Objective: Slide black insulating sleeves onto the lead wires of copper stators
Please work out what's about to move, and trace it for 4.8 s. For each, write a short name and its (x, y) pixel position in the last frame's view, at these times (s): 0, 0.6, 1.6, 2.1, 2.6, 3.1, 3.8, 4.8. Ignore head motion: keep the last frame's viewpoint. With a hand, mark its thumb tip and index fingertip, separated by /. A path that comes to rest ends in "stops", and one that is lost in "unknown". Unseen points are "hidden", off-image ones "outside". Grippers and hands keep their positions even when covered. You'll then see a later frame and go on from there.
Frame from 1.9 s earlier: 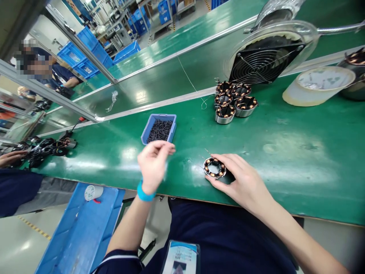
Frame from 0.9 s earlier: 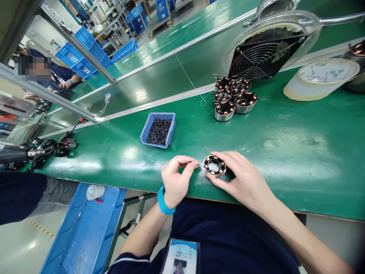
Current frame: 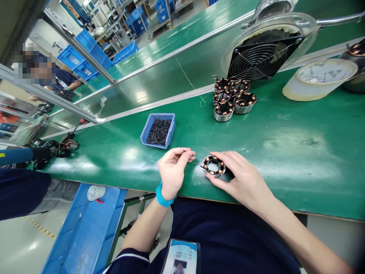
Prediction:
small black insulating sleeves: (192, 155) (196, 153) (198, 143) (198, 143) (208, 149) hidden hidden hidden
left hand: (191, 151)/(189, 151) (197, 149)/(194, 150) (204, 143)/(202, 144) (206, 143)/(202, 145) (217, 150)/(213, 153) (167, 124)/(165, 116) (213, 149)/(208, 156) (209, 158)/(202, 163)

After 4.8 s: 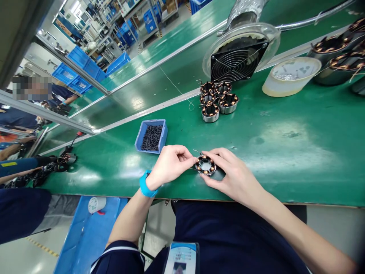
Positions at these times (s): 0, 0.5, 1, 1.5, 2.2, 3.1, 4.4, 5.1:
copper-wound stator: (206, 166) (206, 165) (205, 166) (205, 166) (225, 142) (234, 114) stops
copper-wound stator: hidden hidden hidden hidden outside outside (207, 163) (208, 163)
left hand: (199, 159)/(194, 164) (195, 160)/(191, 164) (195, 155)/(187, 165) (194, 165)/(189, 174) (184, 154)/(186, 164) (190, 156)/(190, 164) (196, 146)/(193, 146) (153, 132)/(153, 133)
right hand: (205, 170)/(201, 153) (203, 171)/(201, 154) (203, 171)/(201, 154) (203, 170)/(201, 154) (223, 149)/(219, 131) (363, 86)/(364, 87) (198, 171)/(200, 164) (194, 172)/(200, 165)

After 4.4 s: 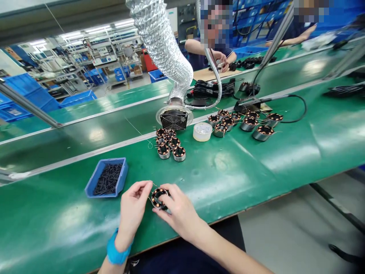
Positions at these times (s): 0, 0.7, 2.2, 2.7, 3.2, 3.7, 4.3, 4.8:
small black insulating sleeves: hidden hidden (127, 189) (140, 194) (148, 199) (139, 192) (144, 191) (150, 194)
left hand: (153, 183)/(151, 183) (112, 172)/(113, 173) (123, 185)/(121, 182) (139, 188)/(134, 188) (151, 196)/(145, 191) (139, 186)/(137, 187) (144, 184)/(141, 187) (152, 189)/(146, 189)

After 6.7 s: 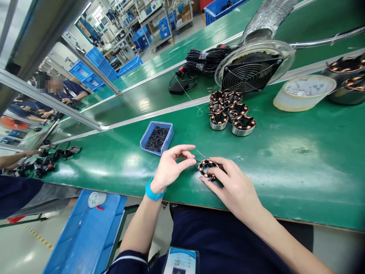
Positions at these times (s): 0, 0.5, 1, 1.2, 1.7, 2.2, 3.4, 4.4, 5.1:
small black insulating sleeves: hidden (189, 148) (198, 148) (198, 151) (196, 150) (198, 151) (199, 154) (205, 156) (196, 160)
left hand: (198, 160)/(196, 147) (193, 145)/(188, 138) (199, 144)/(193, 139) (201, 144)/(194, 139) (199, 143)/(193, 139) (199, 144)/(194, 139) (207, 154)/(198, 156) (212, 156)/(202, 162) (201, 158)/(194, 165)

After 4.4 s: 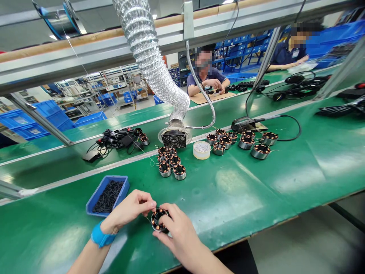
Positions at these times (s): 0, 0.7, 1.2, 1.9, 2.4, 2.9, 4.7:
copper-wound stator: (161, 220) (160, 221) (161, 222) (167, 215) (171, 211) (199, 177) (186, 156)
copper-wound stator: (220, 148) (220, 148) (220, 148) (220, 148) (220, 148) (220, 148) (207, 193)
small black insulating sleeves: (155, 207) (148, 213) (152, 209) hidden hidden hidden hidden
left hand: (160, 206)/(154, 214) (151, 210)/(147, 220) (153, 207)/(152, 217) (157, 226)/(158, 228) (149, 208)/(152, 222) (158, 208)/(156, 220) (170, 195)/(171, 205)
right hand: (157, 235)/(157, 225) (158, 231)/(160, 229) (158, 228)/(161, 228) unknown

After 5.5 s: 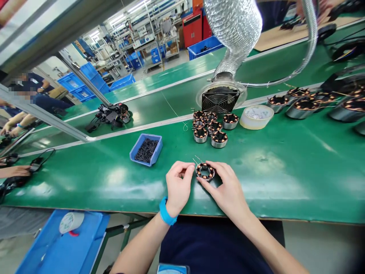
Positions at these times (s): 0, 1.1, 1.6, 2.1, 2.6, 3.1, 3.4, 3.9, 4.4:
small black insulating sleeves: hidden hidden hidden hidden hidden hidden (152, 146) (178, 169) (186, 170)
left hand: (194, 166)/(195, 166) (201, 158)/(203, 166) (193, 157)/(195, 166) (153, 147)/(152, 145) (152, 146)/(152, 147) (156, 148)/(157, 149) (157, 149)/(159, 149) (180, 171)/(182, 177) (188, 173)/(190, 177)

